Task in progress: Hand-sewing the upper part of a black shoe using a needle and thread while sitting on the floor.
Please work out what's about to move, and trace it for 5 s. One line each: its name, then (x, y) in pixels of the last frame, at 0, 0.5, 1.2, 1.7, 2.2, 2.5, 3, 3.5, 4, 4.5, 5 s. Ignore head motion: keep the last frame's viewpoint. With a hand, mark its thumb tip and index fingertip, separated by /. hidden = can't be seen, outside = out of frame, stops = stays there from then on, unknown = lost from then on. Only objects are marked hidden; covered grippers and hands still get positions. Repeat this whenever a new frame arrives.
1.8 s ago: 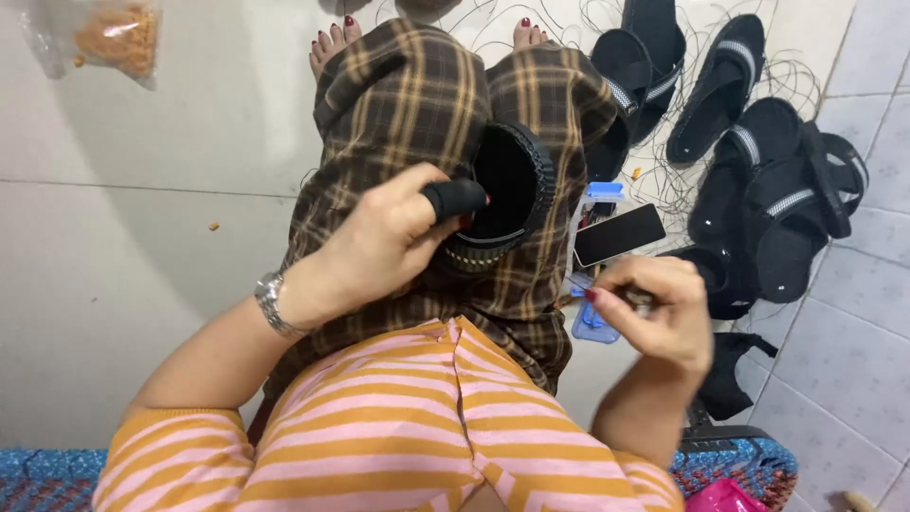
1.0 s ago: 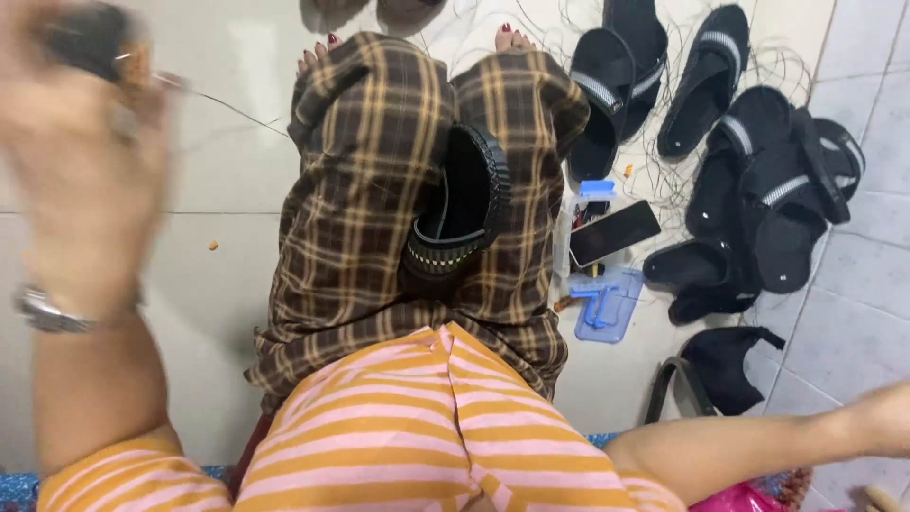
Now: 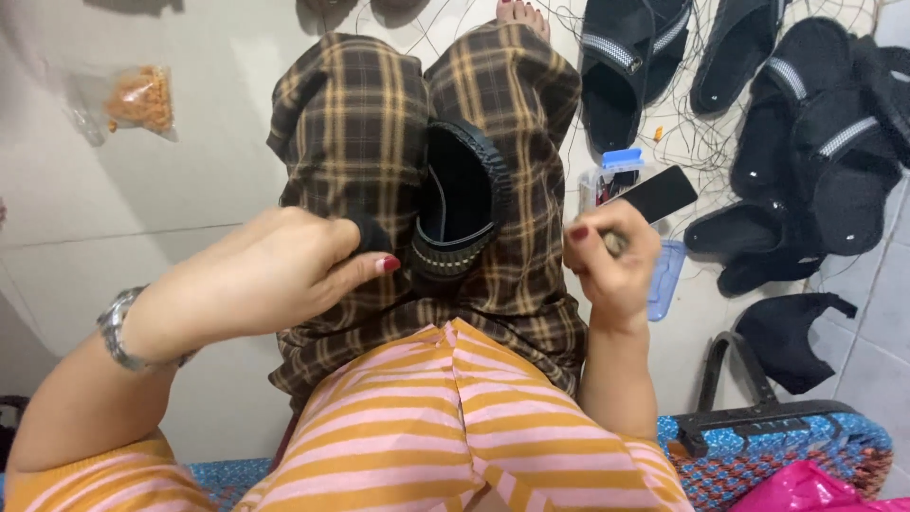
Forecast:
black sandal with studded strap: (461, 203) (461, 203) (461, 203) (456, 201) (467, 198) (455, 202) (441, 198) (447, 202) (438, 204) (465, 199) (461, 204)
wooden-handled sewing awl: (611, 242) (579, 209) (526, 272) (531, 266) (526, 274) (510, 271) (517, 264) (598, 310) (510, 303) (524, 271) (523, 271)
black sewing thread: (434, 239) (413, 222) (418, 225) (428, 227) (438, 230) (443, 231) (437, 237) (512, 263) (452, 242) (477, 260) hidden
left hand: (387, 266)/(311, 276) (360, 142)/(394, 136) (396, 220)/(381, 138) (438, 270)/(416, 235) (458, 270)/(453, 264) (421, 286)/(435, 255) (401, 259)/(437, 252) (430, 235)/(443, 213) (400, 210)/(413, 186) (410, 231)/(418, 200) (247, 166)/(242, 136)
right hand: (581, 227)/(580, 235) (549, 191)/(547, 208) (526, 283)/(490, 248) (531, 288)/(489, 236) (504, 278)/(474, 252) (477, 272)/(471, 247) (493, 272)/(497, 248) (594, 329)/(573, 284) (486, 291)/(484, 280) (518, 238)/(513, 227) unknown

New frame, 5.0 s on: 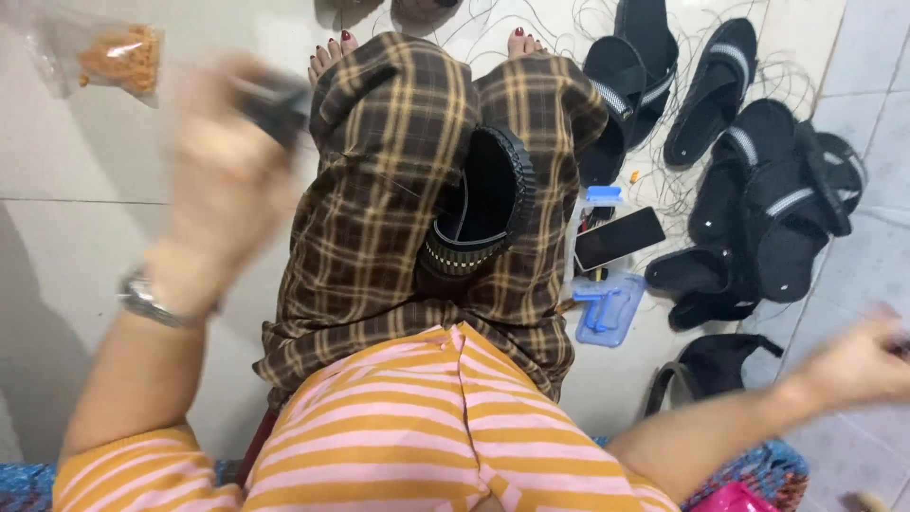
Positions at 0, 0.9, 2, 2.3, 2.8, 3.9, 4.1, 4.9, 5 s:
black sandal with studded strap: (479, 209) (479, 209) (495, 192) (507, 194) (506, 192) (489, 199) (489, 199) (504, 195) (492, 195)
wooden-handled sewing awl: (545, 273) (546, 273) (570, 263) (573, 258) (568, 258) (553, 270) (548, 255) (634, 332) (609, 325)
black sewing thread: hidden hidden hidden hidden (384, 142) (442, 204) (453, 216) (554, 263) (540, 272)
left hand: (285, 132)/(289, 100) (469, 127)/(498, 132) (482, 272)/(439, 245) (515, 277)/(474, 272) (499, 276)/(474, 269) (424, 268)/(433, 253) (407, 224)/(385, 227) (473, 223)/(450, 224) (462, 207)/(481, 182)

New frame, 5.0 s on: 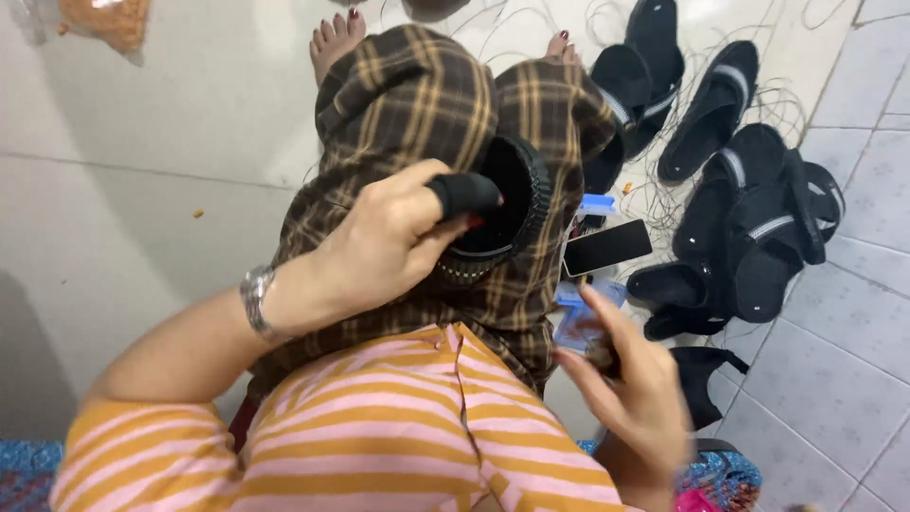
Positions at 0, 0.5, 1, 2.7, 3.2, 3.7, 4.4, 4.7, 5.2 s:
wooden-handled sewing awl: (600, 348) (558, 333) (544, 294) (614, 363) (669, 337) (569, 293) (615, 249) (587, 240) (619, 255)
black sewing thread: (537, 292) (513, 294) hidden (568, 371) hidden hidden (574, 220) hidden hidden
left hand: (469, 223)/(491, 200) (481, 231)/(487, 223) (472, 229)/(481, 213) (374, 174)/(392, 150) (302, 120)/(270, 92) (424, 236)/(450, 202) (477, 194)/(499, 205) (438, 76)/(462, 86) (465, 248)/(485, 193)
right hand: (568, 355)/(583, 301) (520, 325)/(525, 317) (539, 279)/(537, 251) (582, 354)/(558, 342) (685, 298)/(701, 300) (563, 273)/(565, 235) (592, 225)/(574, 237) (564, 221)/(564, 237) (601, 239)/(608, 225)

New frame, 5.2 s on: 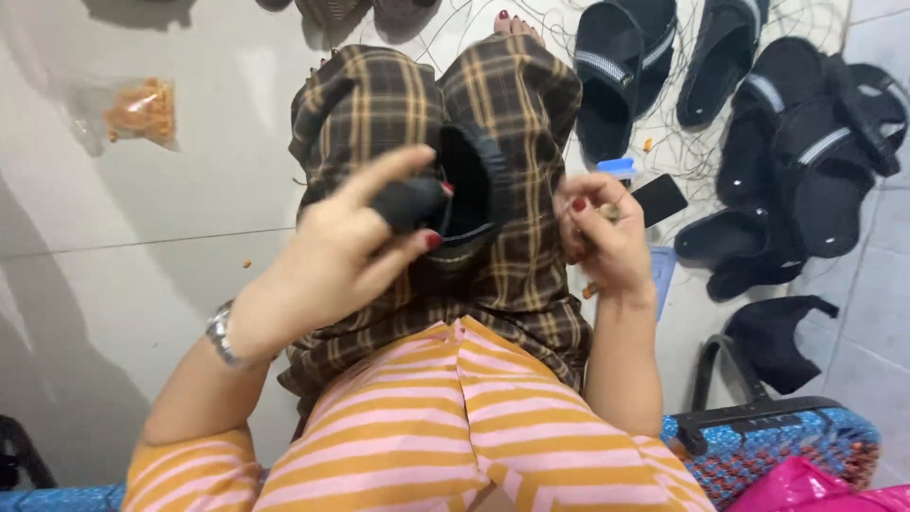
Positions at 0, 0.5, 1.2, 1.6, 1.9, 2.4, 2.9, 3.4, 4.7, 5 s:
black sandal with studded strap: (466, 203) (466, 203) (466, 203) (475, 190) (475, 188) (481, 192) (470, 189) (467, 191) (484, 199) (465, 195)
wooden-handled sewing awl: (607, 212) (547, 254) (561, 262) (549, 247) (551, 243) (553, 253) (536, 245) (523, 241) (541, 261) (610, 312)
black sewing thread: hidden hidden hidden hidden hidden (368, 156) (368, 156) (368, 156) (486, 231) (514, 255)
left hand: (426, 237)/(432, 180) (405, 280)/(363, 287) (376, 162)/(341, 92) (462, 261)/(418, 239) (466, 265)/(428, 243) (496, 267)/(453, 271) (486, 268)/(448, 265) (479, 262)/(459, 249) (448, 233)/(442, 234) (405, 185)/(419, 161)
right hand: (582, 200)/(591, 184) (498, 247)/(503, 231) (550, 270)/(532, 219) (553, 258)/(505, 221) (547, 262)/(505, 221) (555, 279)/(508, 218) (537, 267)/(491, 220) (518, 262)/(484, 223) (546, 280)/(523, 237) (564, 329)/(575, 276)

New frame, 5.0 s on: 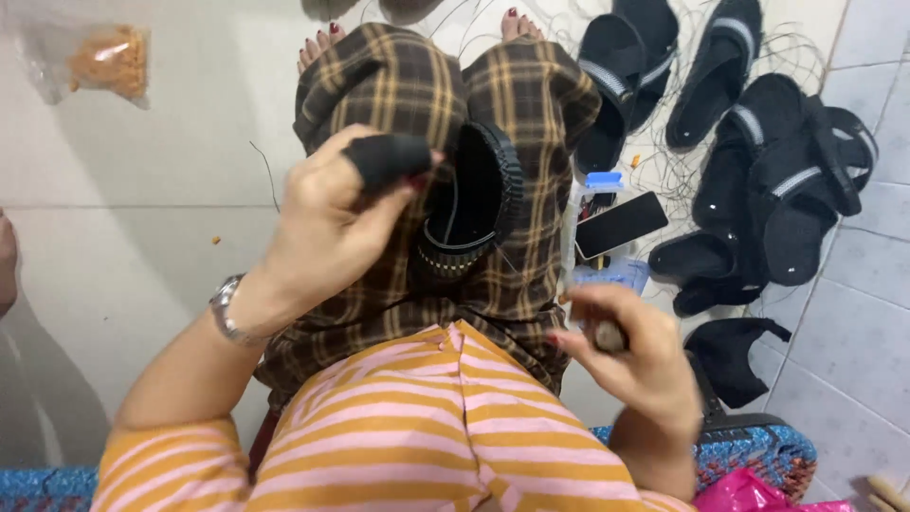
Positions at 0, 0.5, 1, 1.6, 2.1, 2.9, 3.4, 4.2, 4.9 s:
black sandal with studded strap: (469, 206) (469, 206) (469, 206) (469, 206) (469, 206) (469, 206) (469, 206) (488, 198) (471, 193)
wooden-handled sewing awl: (604, 333) (596, 245) (576, 303) (551, 281) (854, 327) (554, 271) (578, 260) (565, 262) (532, 244)
black sewing thread: (512, 266) (470, 224) (509, 268) hidden hidden hidden hidden hidden hidden
left hand: (419, 187)/(438, 164) (430, 209)/(451, 193) (424, 202)/(446, 181) (411, 193)/(417, 182) (346, 177)/(350, 123) (461, 148)/(493, 157) (348, 147)/(318, 102) (499, 250)/(453, 251) (473, 237)/(443, 255)
right hand: (557, 346)/(574, 294) (598, 229)/(587, 219) (560, 293)/(546, 262) (551, 248)/(543, 236) (834, 313)/(853, 311) (510, 243)/(513, 250) (556, 263)/(557, 223) (561, 290)/(522, 222) (523, 261)/(495, 224)

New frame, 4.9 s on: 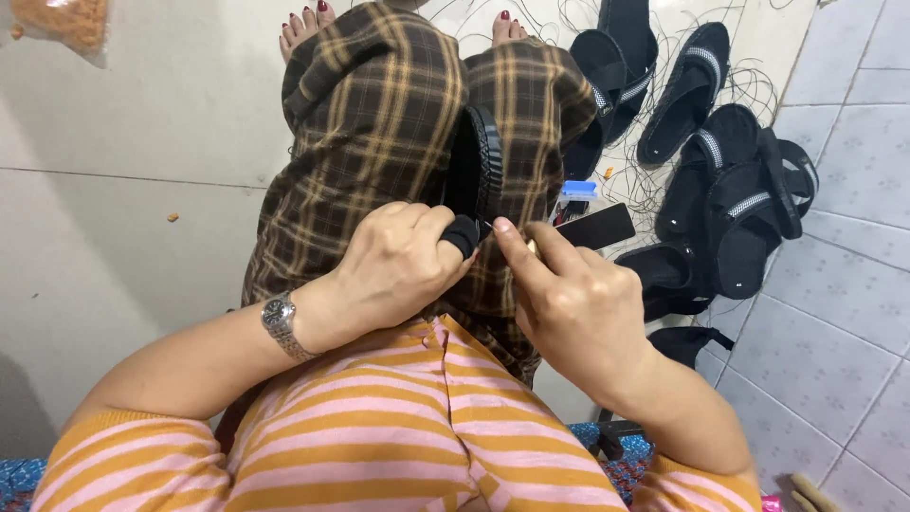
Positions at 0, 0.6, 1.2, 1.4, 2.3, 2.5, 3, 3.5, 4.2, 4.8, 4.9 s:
black sandal with studded strap: (475, 192) (478, 202) (495, 212) (489, 201) (473, 200) (468, 203) (495, 211) (483, 205) (484, 205) (465, 208) (465, 208)
wooden-handled sewing awl: (532, 247) (544, 255) (550, 274) (546, 270) (524, 264) (508, 266) (588, 324) (608, 300) (570, 297) hidden hidden
black sewing thread: hidden (442, 222) (487, 242) (487, 230) (470, 225) (468, 228) (519, 270) (530, 273) (504, 265) (218, 64) (182, 102)
left hand: (474, 237)/(442, 252) (404, 221)/(361, 208) (463, 236)/(458, 233) (468, 228)/(451, 215) (444, 229)/(441, 217) (434, 221)/(396, 227) (466, 228)/(471, 207) (450, 217)/(467, 197) (452, 215)/(471, 198) (139, 29)/outside (103, 19)/outside
right hand: (521, 263)/(498, 225) (524, 260)/(530, 245) (538, 288)/(527, 248) (540, 291)/(521, 244) (517, 284)/(510, 248) (494, 266)/(501, 245) (591, 339)/(551, 273) (554, 324)/(554, 301) (520, 293)/(524, 292) unknown

